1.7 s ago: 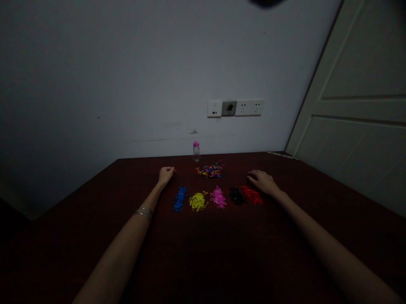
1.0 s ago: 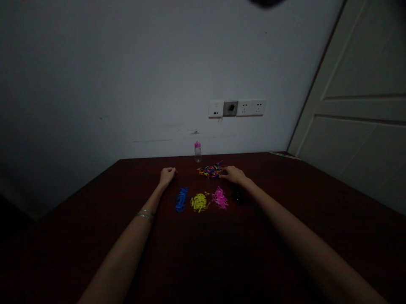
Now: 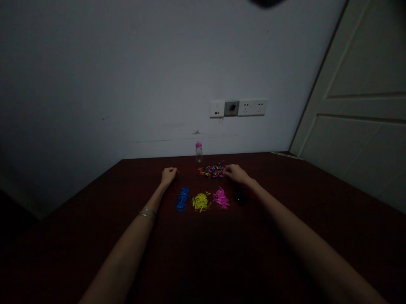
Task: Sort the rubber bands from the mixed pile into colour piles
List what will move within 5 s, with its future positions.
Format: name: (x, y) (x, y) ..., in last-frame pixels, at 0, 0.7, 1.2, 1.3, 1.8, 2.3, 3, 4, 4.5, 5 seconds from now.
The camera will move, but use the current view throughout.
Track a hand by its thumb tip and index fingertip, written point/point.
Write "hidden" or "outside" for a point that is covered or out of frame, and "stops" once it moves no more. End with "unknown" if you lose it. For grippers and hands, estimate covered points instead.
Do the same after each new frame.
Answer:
blue rubber band: (224, 172) (224, 175) (223, 175) (223, 175) (220, 177) (196, 181) (190, 187) stops
red rubber band: hidden hidden hidden hidden hidden hidden hidden (222, 174) (235, 179) hidden
left hand: (176, 169)/(178, 173) (175, 168)/(177, 172) (194, 162)/(194, 165) (204, 163)/(204, 165) (220, 175)/(221, 176) (194, 179)/(195, 179) (185, 173)/(185, 175) stops
right hand: (225, 173)/(224, 174) (224, 174)/(225, 175) (223, 174)/(223, 176) (222, 175)/(223, 176) (221, 177)/(221, 179) (225, 175)/(225, 178) (226, 178)/(226, 179) (225, 179)/(220, 174) (241, 184)/(235, 180) (251, 180)/(247, 177)

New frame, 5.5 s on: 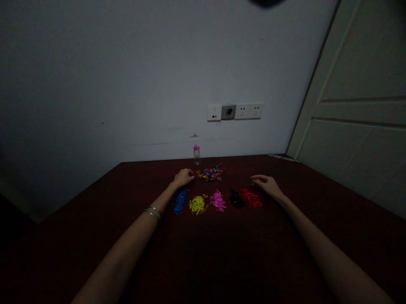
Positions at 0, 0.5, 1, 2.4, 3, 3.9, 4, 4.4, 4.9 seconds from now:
left hand: (194, 177)/(193, 176) (194, 177)/(195, 177) (193, 173)/(194, 174) (194, 167)/(194, 173) (182, 168)/(183, 174) stops
right hand: (253, 180)/(250, 179) (254, 181)/(250, 180) (253, 181)/(250, 180) (253, 182)/(250, 182) (253, 182)/(250, 182) (253, 180)/(250, 180) (252, 179)/(249, 179) (229, 178)/(226, 175) (222, 179)/(221, 176)

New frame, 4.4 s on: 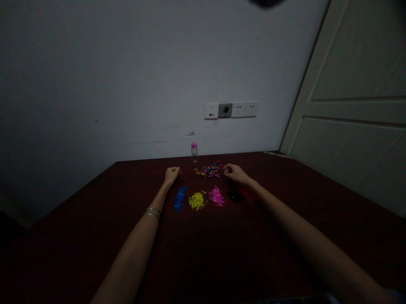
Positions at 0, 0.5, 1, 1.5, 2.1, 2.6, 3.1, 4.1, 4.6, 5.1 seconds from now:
pink rubber band: hidden hidden hidden hidden hidden hidden hidden (194, 173) (209, 186) (212, 187)
left hand: (179, 168)/(180, 174) (179, 168)/(180, 174) (179, 168)/(181, 174) (179, 168)/(181, 173) (180, 167)/(180, 174) (191, 175)/(190, 172) (195, 176)/(197, 174) (194, 174)/(194, 174) (207, 185)/(209, 186) (211, 185)/(212, 186)
right hand: (227, 175)/(223, 172) (220, 176)/(218, 173) (221, 175)/(220, 171) (222, 179)/(221, 173) (254, 168)/(254, 168) (252, 169)/(252, 168) stops

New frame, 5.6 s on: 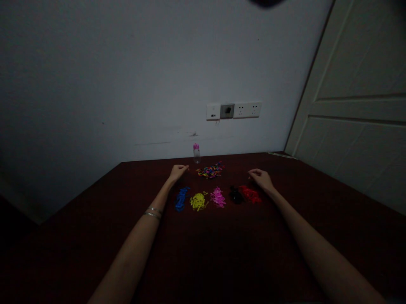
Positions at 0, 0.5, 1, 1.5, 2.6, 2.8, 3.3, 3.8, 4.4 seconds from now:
pink rubber band: hidden hidden (220, 172) (223, 171) (217, 184) hidden hidden hidden hidden
left hand: (189, 166)/(189, 172) (184, 168)/(184, 172) (184, 169)/(184, 173) (184, 169)/(184, 173) (183, 169)/(184, 174) (184, 169)/(184, 174) (195, 174)/(195, 173) (198, 177)/(199, 175) (198, 177)/(199, 177)
right hand: (250, 173)/(249, 174) (225, 175)/(222, 173) (220, 175)/(219, 173) (223, 172)/(222, 169) (221, 186)/(217, 183) (224, 181)/(221, 179) (246, 172)/(246, 172) stops

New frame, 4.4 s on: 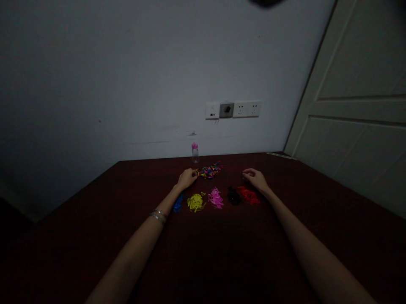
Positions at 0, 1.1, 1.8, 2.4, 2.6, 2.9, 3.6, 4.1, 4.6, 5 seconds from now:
red rubber band: (198, 173) (197, 172) (225, 180) (243, 187) hidden hidden hidden hidden hidden hidden
red rubber band: hidden hidden hidden hidden hidden hidden hidden (195, 174) (194, 173) (206, 167)
left hand: (196, 177)/(197, 177) (195, 173)/(196, 174) (223, 180)/(225, 182) (239, 186)/(242, 188) (224, 175)/(226, 176) (186, 167)/(188, 169) (176, 173)/(176, 172) stops
right hand: (243, 174)/(243, 174) (243, 174)/(243, 173) (243, 173)/(243, 173) (244, 174)/(243, 173) (243, 174)/(243, 174) (244, 174)/(243, 174) (224, 173)/(221, 172) (199, 176)/(194, 175) (195, 176)/(193, 173) (212, 173)/(207, 167)

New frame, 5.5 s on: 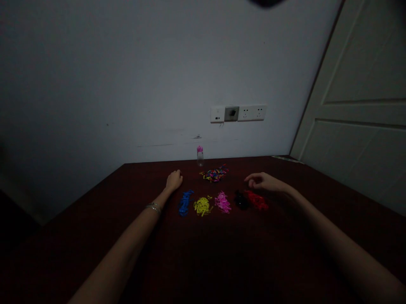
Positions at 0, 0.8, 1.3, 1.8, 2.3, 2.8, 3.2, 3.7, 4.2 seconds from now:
yellow rubber band: hidden hidden (200, 173) (197, 174) (202, 191) hidden hidden hidden hidden
left hand: (181, 176)/(180, 175) (190, 176)/(191, 173) (199, 174)/(198, 174) (195, 175)/(195, 176) (198, 193)/(200, 195) (190, 180)/(192, 182) (179, 174)/(181, 176) stops
right hand: (253, 187)/(245, 183) (256, 183)/(252, 182) (257, 183)/(252, 183) (257, 183)/(252, 182) (256, 183)/(252, 183) (257, 183)/(252, 182) (257, 183)/(252, 182) (249, 183)/(245, 182) (229, 178)/(225, 175)

